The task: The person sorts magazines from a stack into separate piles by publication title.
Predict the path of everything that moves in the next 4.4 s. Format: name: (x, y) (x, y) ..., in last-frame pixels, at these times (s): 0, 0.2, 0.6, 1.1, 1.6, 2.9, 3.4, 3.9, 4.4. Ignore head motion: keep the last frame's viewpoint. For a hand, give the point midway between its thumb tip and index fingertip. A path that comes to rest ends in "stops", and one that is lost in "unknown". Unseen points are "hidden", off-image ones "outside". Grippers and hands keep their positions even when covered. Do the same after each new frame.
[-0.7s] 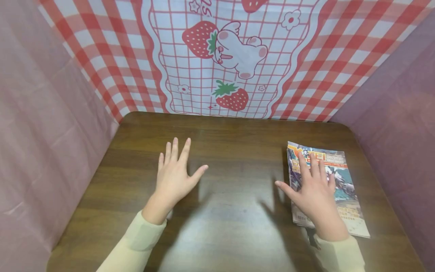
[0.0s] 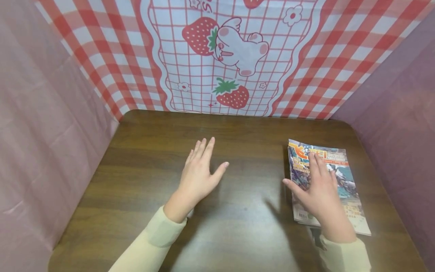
left hand: (225, 150) (232, 149) (245, 156) (265, 166) (276, 171) (295, 183) (295, 185) (298, 188) (299, 190)
right hand: (302, 166) (305, 167) (314, 169) (332, 171) (338, 176) (360, 189) (358, 193) stops

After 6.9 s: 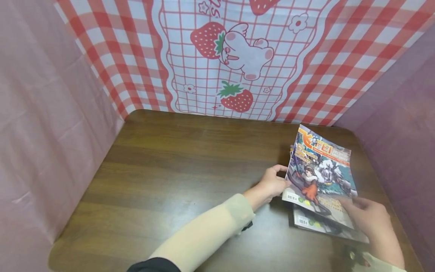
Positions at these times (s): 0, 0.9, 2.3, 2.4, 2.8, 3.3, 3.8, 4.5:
illustrated FEI magazine: (321, 174) (303, 163) (268, 156) (266, 155) (254, 154) (237, 152) (219, 151) (196, 152)
left hand: (294, 177) (275, 167) (240, 163) (238, 163) (227, 164) (212, 164) (194, 166) (172, 169)

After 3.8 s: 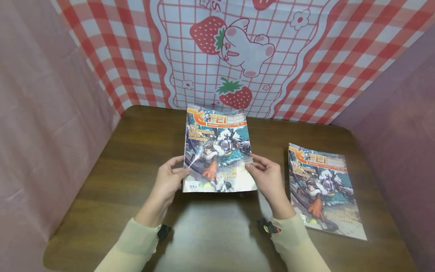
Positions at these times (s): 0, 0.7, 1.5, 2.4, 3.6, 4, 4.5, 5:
illustrated FEI magazine: (218, 149) (195, 149) (169, 153) (149, 156) (143, 161) (145, 162) stops
left hand: (193, 164) (170, 167) (146, 173) (126, 176) (123, 179) (124, 179) (125, 181) (125, 182)
right hand: (251, 159) (228, 155) (205, 156) (186, 155) (179, 158) (179, 160) (180, 161) (181, 164)

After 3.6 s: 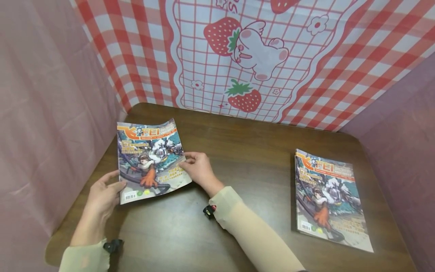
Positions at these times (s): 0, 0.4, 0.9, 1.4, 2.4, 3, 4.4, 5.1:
left hand: (129, 176) (129, 177) (131, 179) (131, 180) (129, 181) (145, 172) (196, 156) (220, 158)
right hand: (186, 159) (185, 160) (186, 161) (187, 164) (193, 165) (197, 161) (246, 153) (278, 157)

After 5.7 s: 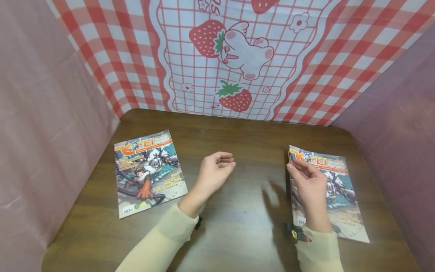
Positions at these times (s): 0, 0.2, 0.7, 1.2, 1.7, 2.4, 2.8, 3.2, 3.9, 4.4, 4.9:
left hand: (238, 160) (249, 164) (268, 171) (283, 180) (296, 185) (302, 191) (302, 193) (300, 194) (298, 194) unknown
right hand: (293, 162) (302, 164) (322, 169) (343, 180) (359, 188) (360, 196) (359, 194) (360, 195) (353, 193) (348, 192) (346, 192)

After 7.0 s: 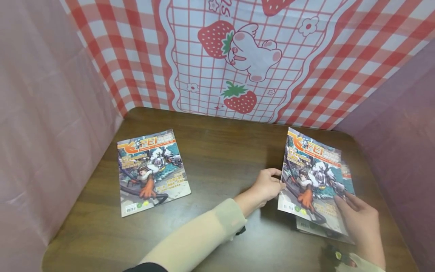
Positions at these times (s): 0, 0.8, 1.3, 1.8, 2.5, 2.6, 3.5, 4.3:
illustrated FEI magazine: (313, 179) (301, 172) (290, 168) (280, 166) (263, 161) (261, 160) (232, 159) (207, 160)
left hand: (289, 181) (275, 174) (264, 171) (252, 171) (235, 169) (233, 169) (206, 170) (181, 172)
right hand: (345, 192) (332, 184) (324, 179) (313, 174) (297, 168) (295, 168) (267, 163) (241, 160)

